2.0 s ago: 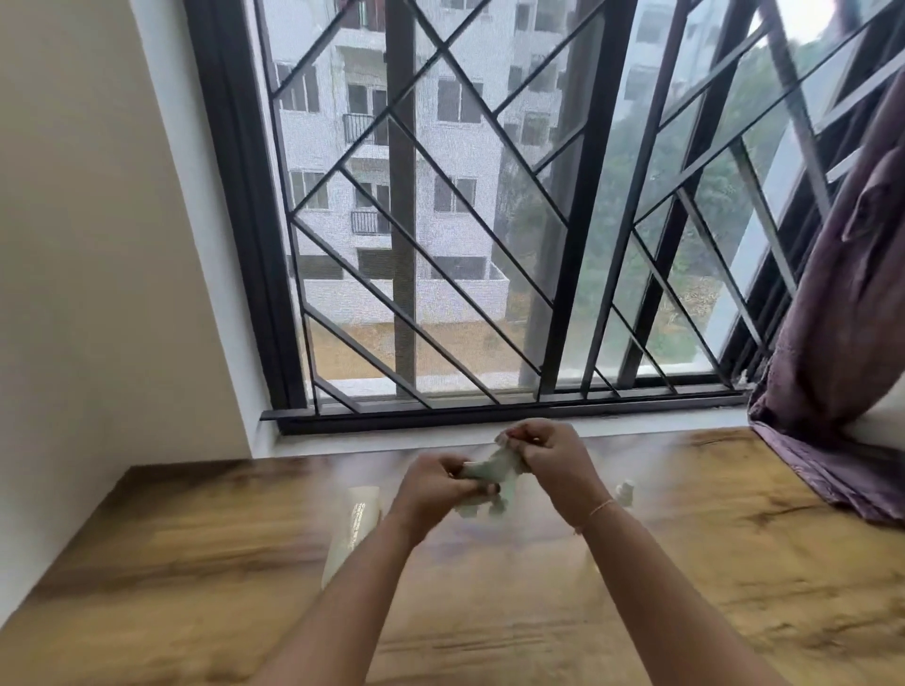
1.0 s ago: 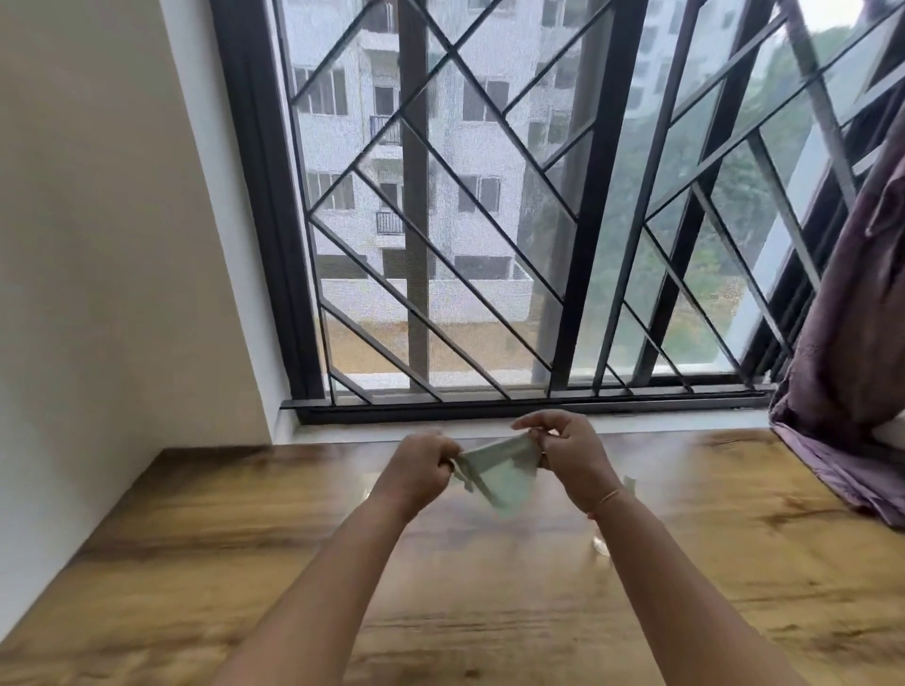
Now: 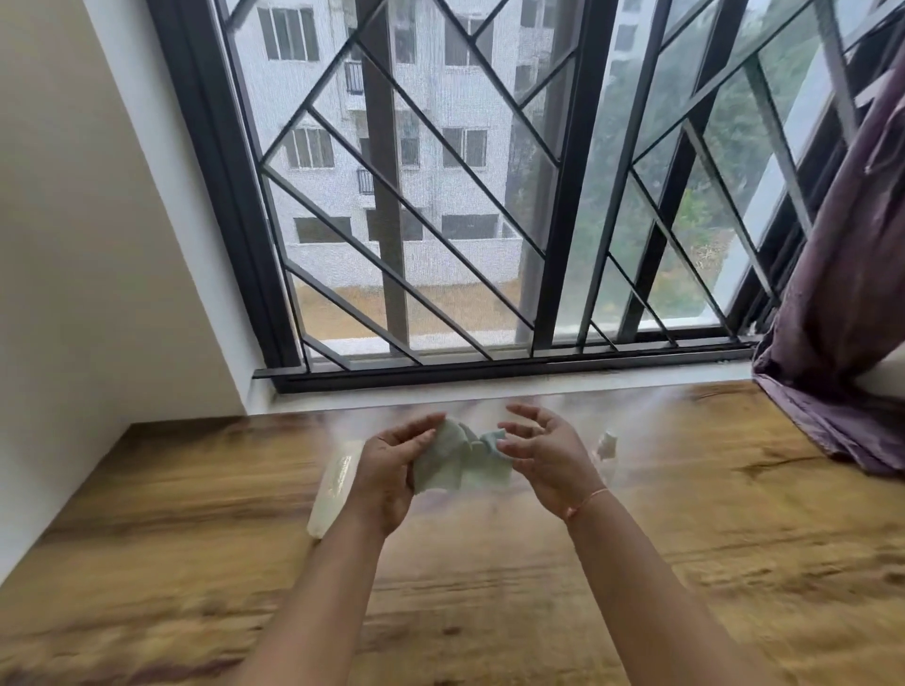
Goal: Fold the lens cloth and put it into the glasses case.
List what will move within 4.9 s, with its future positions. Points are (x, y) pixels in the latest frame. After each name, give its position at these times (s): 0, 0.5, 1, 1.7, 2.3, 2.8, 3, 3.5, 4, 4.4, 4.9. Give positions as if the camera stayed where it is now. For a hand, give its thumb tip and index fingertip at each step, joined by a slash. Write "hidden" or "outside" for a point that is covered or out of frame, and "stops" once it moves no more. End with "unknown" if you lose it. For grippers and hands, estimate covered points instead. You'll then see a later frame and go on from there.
pale green lens cloth: (461, 458) (480, 460) (478, 447) (460, 436) (432, 436) (432, 427) (431, 424) (436, 449) (444, 431) (444, 444) (449, 400)
left hand: (437, 438)/(448, 420) (441, 454)/(441, 438) (435, 444)/(432, 435) (396, 432)/(401, 428) (395, 429)/(389, 408) (429, 423)/(420, 389) (427, 418)/(419, 382) (420, 386)/(404, 364) (442, 433)/(455, 434) (436, 445)/(429, 423) (434, 433)/(426, 376)
right hand: (498, 449)/(503, 411) (519, 451)/(516, 436) (516, 442)/(512, 434) (497, 422)/(486, 416) (474, 418)/(465, 401) (443, 428)/(440, 400) (441, 426)/(439, 396) (458, 427)/(455, 392) (469, 420)/(466, 403) (469, 450)/(478, 418) (483, 429)/(503, 348)

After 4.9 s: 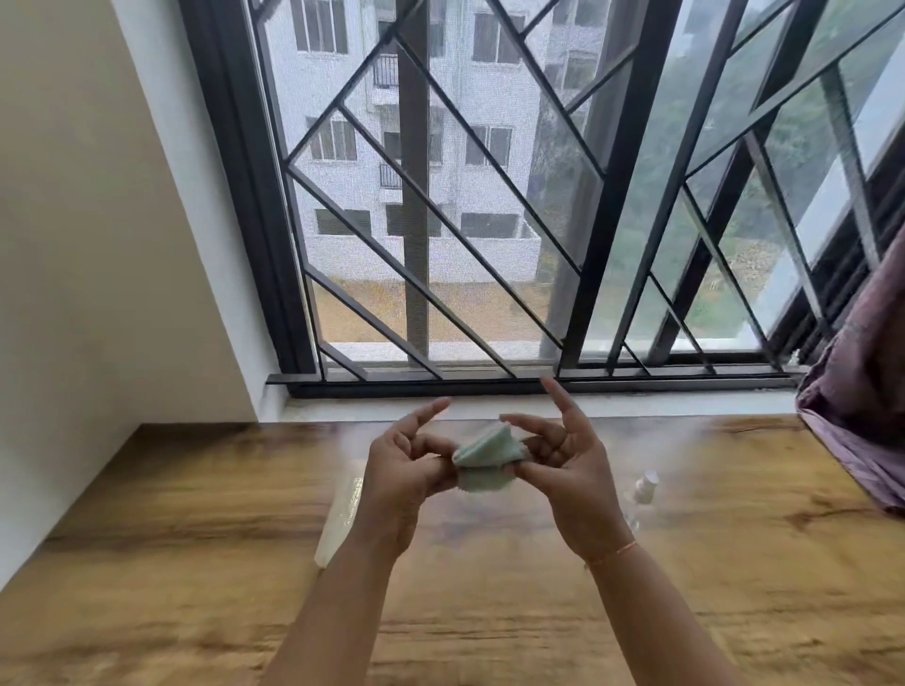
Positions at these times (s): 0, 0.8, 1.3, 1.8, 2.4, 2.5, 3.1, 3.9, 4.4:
pale green lens cloth: (488, 457) (483, 486) (481, 556) (474, 561) (461, 554) stops
translucent cream glasses case: (339, 516) (339, 516) (339, 516) (339, 516) (347, 512) (347, 519) (341, 523) (340, 521) (456, 498)
left hand: (458, 470)/(452, 406) (448, 474)/(442, 436) (450, 573)/(451, 534) (451, 569)/(453, 542) (391, 559)/(294, 524) (382, 555)/(290, 521) (378, 555)/(259, 536) (387, 555)/(266, 527) (432, 533)/(365, 454)
right hand: (512, 469)/(539, 380) (506, 485)/(492, 471) (496, 575)/(497, 549) (503, 580)/(501, 563) (383, 507)/(361, 483) (370, 501)/(343, 484) (352, 480)/(325, 488) (327, 473)/(304, 485) (470, 460)/(457, 466)

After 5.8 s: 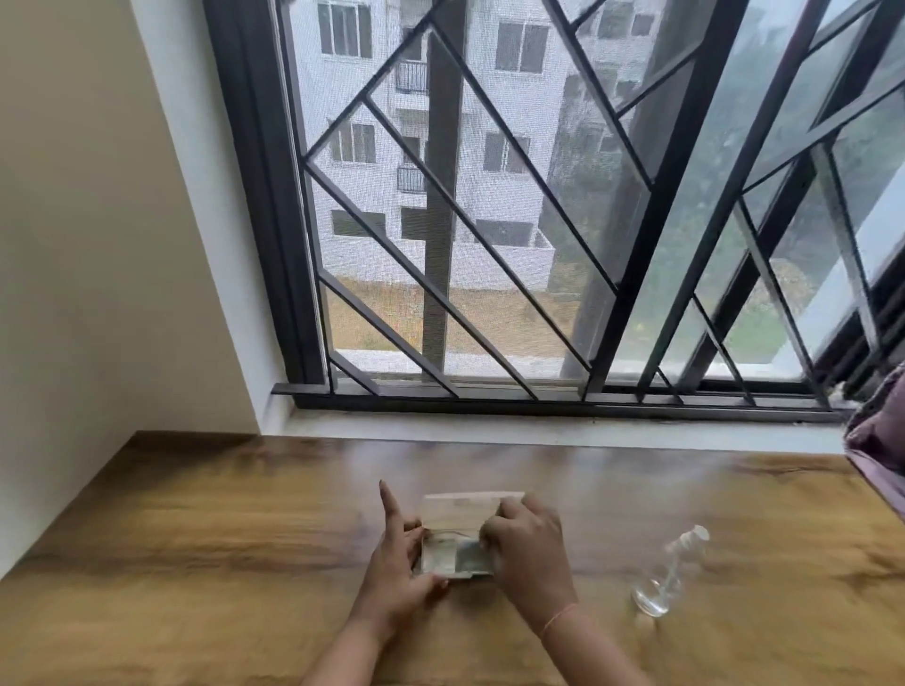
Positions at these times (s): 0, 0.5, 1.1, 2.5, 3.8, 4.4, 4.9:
pale green lens cloth: (474, 556) (465, 532) (473, 526) hidden hidden hidden hidden
translucent cream glasses case: (458, 537) (451, 539) (460, 541) (479, 544) (375, 558) (331, 560) (329, 567)
left hand: (443, 576)/(379, 484) (444, 574)/(381, 480) (443, 579)/(381, 485) (434, 555)/(430, 522) (393, 648)/(353, 590) (370, 629)/(320, 604) (385, 614)/(313, 589)
right hand: (489, 570)/(489, 561) (480, 518)/(488, 530) (496, 523)/(488, 500) (510, 566)/(515, 562) (410, 511)/(412, 504) (354, 532)/(374, 494) (514, 528)/(550, 465)

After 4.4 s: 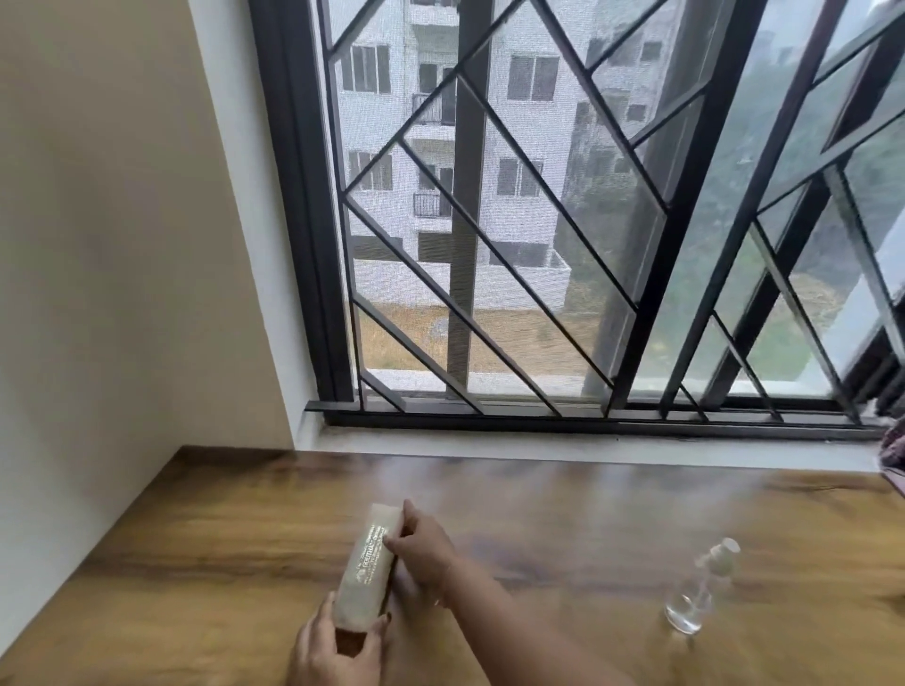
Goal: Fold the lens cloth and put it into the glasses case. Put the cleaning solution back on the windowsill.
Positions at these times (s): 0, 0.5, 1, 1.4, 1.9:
small clear spray bottle: (700, 588) (700, 588) (700, 588) (650, 548) (429, 454)
left hand: (405, 637)/(355, 613) (420, 622)/(350, 598) (683, 629)/(640, 545) (643, 590)/(664, 540) (414, 480)/(436, 447)
right hand: (387, 543)/(404, 507) (544, 537)/(578, 476) (684, 602)/(737, 571) (642, 544)/(651, 560) (425, 455)/(434, 456)

